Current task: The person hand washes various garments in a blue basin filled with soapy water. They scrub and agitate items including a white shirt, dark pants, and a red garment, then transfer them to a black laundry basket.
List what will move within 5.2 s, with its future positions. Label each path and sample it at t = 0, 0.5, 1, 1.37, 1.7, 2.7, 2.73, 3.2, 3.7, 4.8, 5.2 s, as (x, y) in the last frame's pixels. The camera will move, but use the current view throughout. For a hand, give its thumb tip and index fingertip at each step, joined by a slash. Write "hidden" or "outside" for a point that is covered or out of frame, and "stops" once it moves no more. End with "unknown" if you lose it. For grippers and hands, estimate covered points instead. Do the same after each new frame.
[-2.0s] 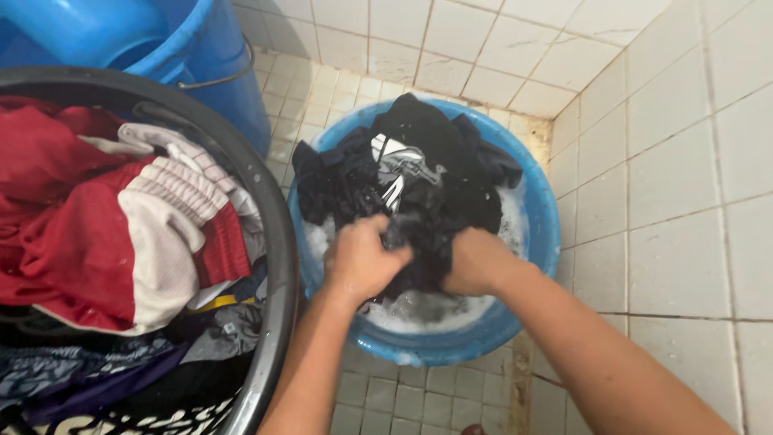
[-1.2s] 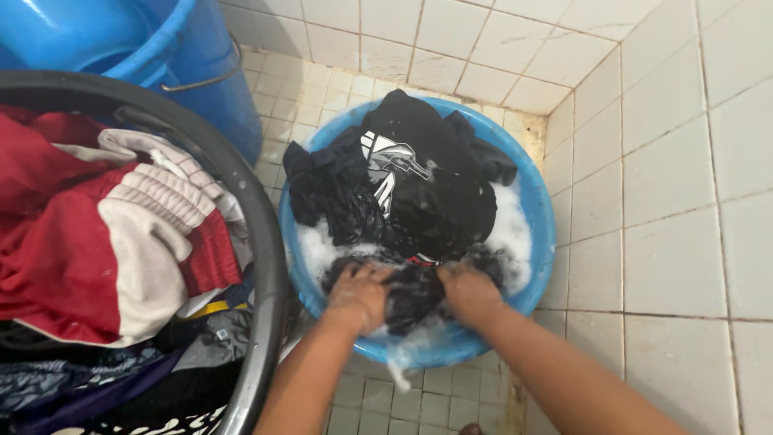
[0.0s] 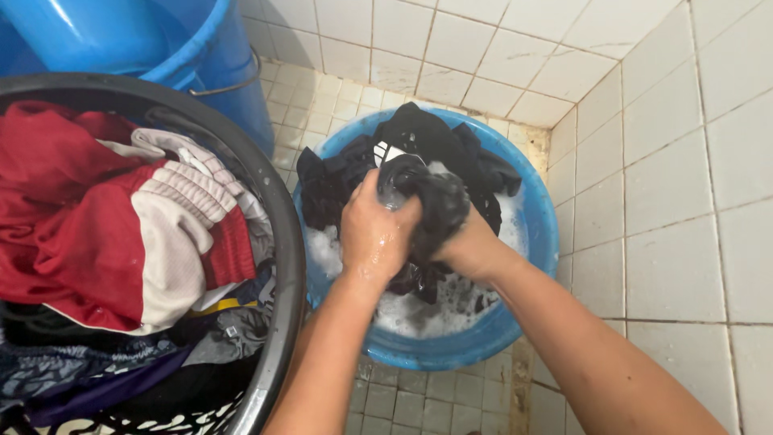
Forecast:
dark garment with small white logo: (425, 205) (408, 283) (411, 308) (407, 303) (416, 237) (440, 179) (442, 180) (459, 158) (137, 111) (165, 214) (165, 214)
black shirt with white graphic: (417, 139) (417, 139) (417, 139) (417, 139) (417, 139) (417, 139) (417, 139) hidden hidden (405, 253) (401, 266)
left hand: (418, 198)/(397, 171) (388, 288)/(390, 244) (383, 309)/(397, 295) (396, 325)/(396, 302) (418, 295)/(398, 256) (418, 175)/(385, 152) (418, 172)/(388, 150) (395, 131)/(381, 111) outside (369, 287)/(378, 278) (394, 270)/(392, 218)
right hand: (410, 253)/(407, 211) (432, 293)/(433, 269) (434, 312)/(418, 288) (431, 315)/(414, 293) (441, 217)/(429, 196) (424, 253)/(409, 215) (421, 254)/(407, 213) (391, 219)/(397, 173) outside/(18, 93) (427, 250)/(433, 219) (401, 276)/(402, 268)

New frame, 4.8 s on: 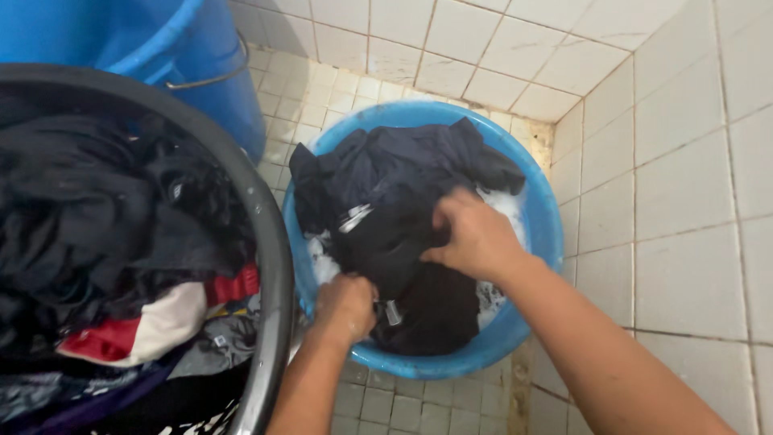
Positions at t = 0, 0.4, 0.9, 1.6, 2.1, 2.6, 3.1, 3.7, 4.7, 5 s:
black shirt with white graphic: (405, 272) (401, 278) (376, 264) (344, 250) stops
plain black garment: hidden hidden (444, 263) (533, 237) (463, 268) (452, 292) (474, 205) (444, 221) (483, 255) (461, 255)
left hand: (366, 309)/(375, 298) (393, 290)/(390, 233) (360, 262)/(360, 217) (456, 239)/(453, 215) (438, 305)/(456, 256) (419, 309)/(436, 280) (476, 293)/(445, 234) (401, 179)/(423, 153) (417, 261)/(441, 229) (448, 250)/(451, 232)
right hand: (430, 272)/(436, 236) (400, 291)/(401, 282) (466, 259)/(470, 229) (635, 169)/(594, 170) (474, 265)/(472, 223) (472, 265)/(471, 264) (513, 133)/(490, 154) (485, 207)/(444, 211) (530, 237)/(531, 242) (484, 268)/(463, 244)

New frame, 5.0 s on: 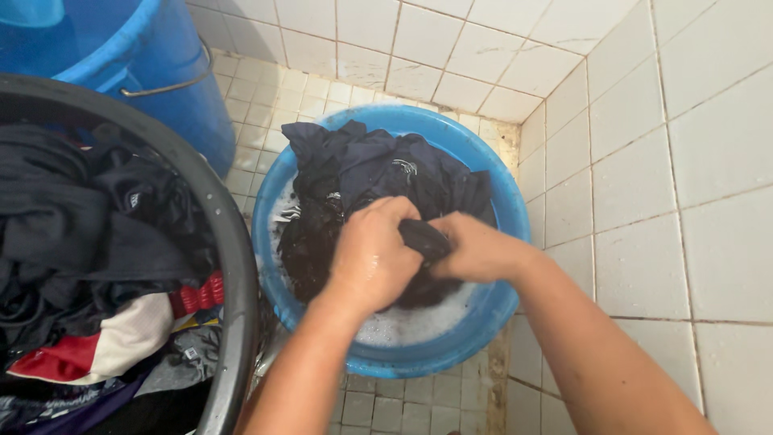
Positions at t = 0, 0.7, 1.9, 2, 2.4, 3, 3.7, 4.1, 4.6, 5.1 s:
plain black garment: (423, 248) (413, 262) (411, 281) (395, 249) (391, 185) (399, 214) (411, 285) (410, 285) (425, 181) (411, 241)
left hand: (409, 242)/(411, 224) (369, 265)/(375, 249) (420, 317)/(386, 247) (415, 286)/(382, 234) (356, 177)/(361, 153) (361, 213)/(370, 179) (382, 305)/(401, 279) (395, 320)/(385, 273) (365, 202)/(364, 171) (383, 201)/(391, 171)
right hand: (446, 260)/(426, 239) (464, 243)/(460, 233) (407, 247)/(404, 245) (413, 203)/(418, 206) (472, 163)/(433, 164) (389, 274)/(383, 214) (430, 291)/(416, 275) (423, 276)/(419, 272) (504, 122)/(437, 141) (429, 258)/(392, 228)

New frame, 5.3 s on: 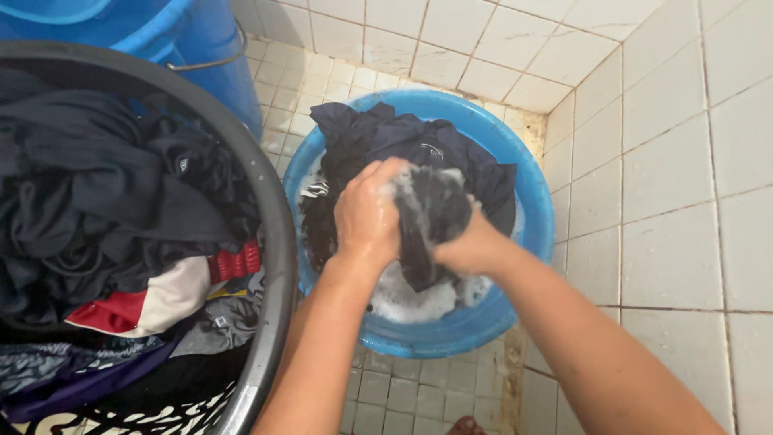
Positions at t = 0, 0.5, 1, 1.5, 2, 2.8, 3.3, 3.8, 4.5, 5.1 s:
plain black garment: (429, 217) (432, 266) (431, 284) (436, 198) (423, 133) (493, 26) outside (573, 7) (456, 69) (430, 99)
left hand: (395, 194)/(409, 172) (410, 308)/(434, 270) (401, 296)/(413, 283) (408, 243)/(383, 199) (402, 82)/(453, 68) outside outside (518, 114)/(517, 88) (501, 23)/outside (467, 53)/(433, 8)
right hand: (418, 254)/(408, 217) (451, 270)/(450, 235) (456, 264)/(445, 247) (485, 171)/(448, 145) (521, 134)/(440, 121) (547, 53)/(503, 73) outside outside (564, 53)/(470, 6) (381, 155)/(375, 133)

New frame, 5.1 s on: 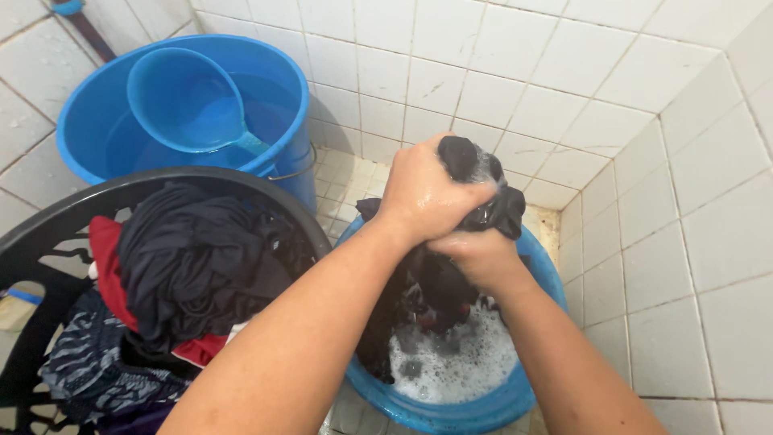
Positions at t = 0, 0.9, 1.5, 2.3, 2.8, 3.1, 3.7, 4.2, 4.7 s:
plain black garment: (477, 193) (228, 223) stops
black garment with white patch: hidden hidden (486, 316) (515, 277) (499, 319) (532, 270) (489, 324) (474, 344) (484, 323)
left hand: (491, 183)/(471, 157) (285, 187)/(297, 150) (478, 333)/(470, 302) (451, 274)/(456, 273) (482, 351)/(467, 305) (494, 319)/(475, 261) (443, 351)/(449, 311) (443, 358)/(462, 323) (462, 316)/(467, 297)
right hand: (437, 239)/(433, 224) (420, 219)/(437, 198) (496, 330)/(506, 327) (535, 249)/(542, 233) (518, 310)/(519, 314) (592, 234)/(580, 239) (518, 316)/(537, 294) (484, 332)/(498, 323) (506, 330)/(496, 307)

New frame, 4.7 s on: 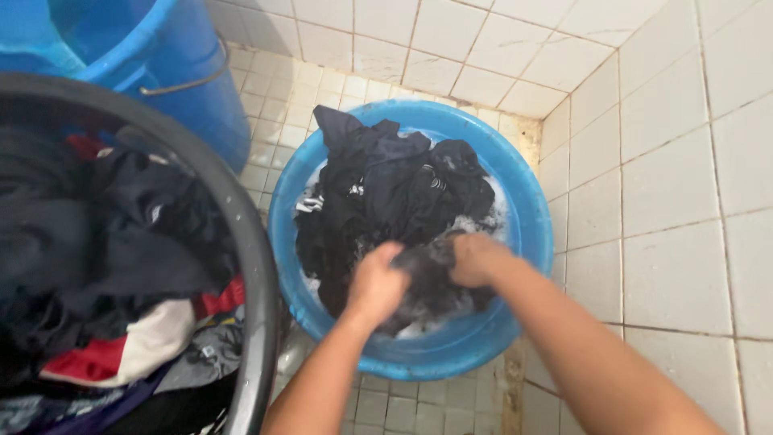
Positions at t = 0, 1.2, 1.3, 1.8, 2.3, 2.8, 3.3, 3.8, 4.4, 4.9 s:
black garment with white patch: (429, 278) (424, 286) (431, 263) (403, 221) (411, 252) (416, 286) (419, 277) (412, 287) (415, 284) (419, 291)
left hand: (404, 278)/(409, 253) (411, 328)/(396, 259) (431, 316)/(391, 237) (363, 206)/(356, 163) (378, 271)/(374, 243) (403, 316)/(392, 267) (396, 325)/(405, 289) (378, 324)/(380, 282) (379, 322)/(387, 281) (374, 321)/(376, 276)
right hand: (451, 281)/(439, 255) (446, 265)/(441, 253) (444, 239)/(432, 225) (467, 234)/(416, 201) (439, 285)/(434, 262) (424, 313)/(428, 269) (433, 315)/(423, 267) (434, 321)/(432, 274) (424, 327)/(411, 279) (436, 329)/(446, 272)

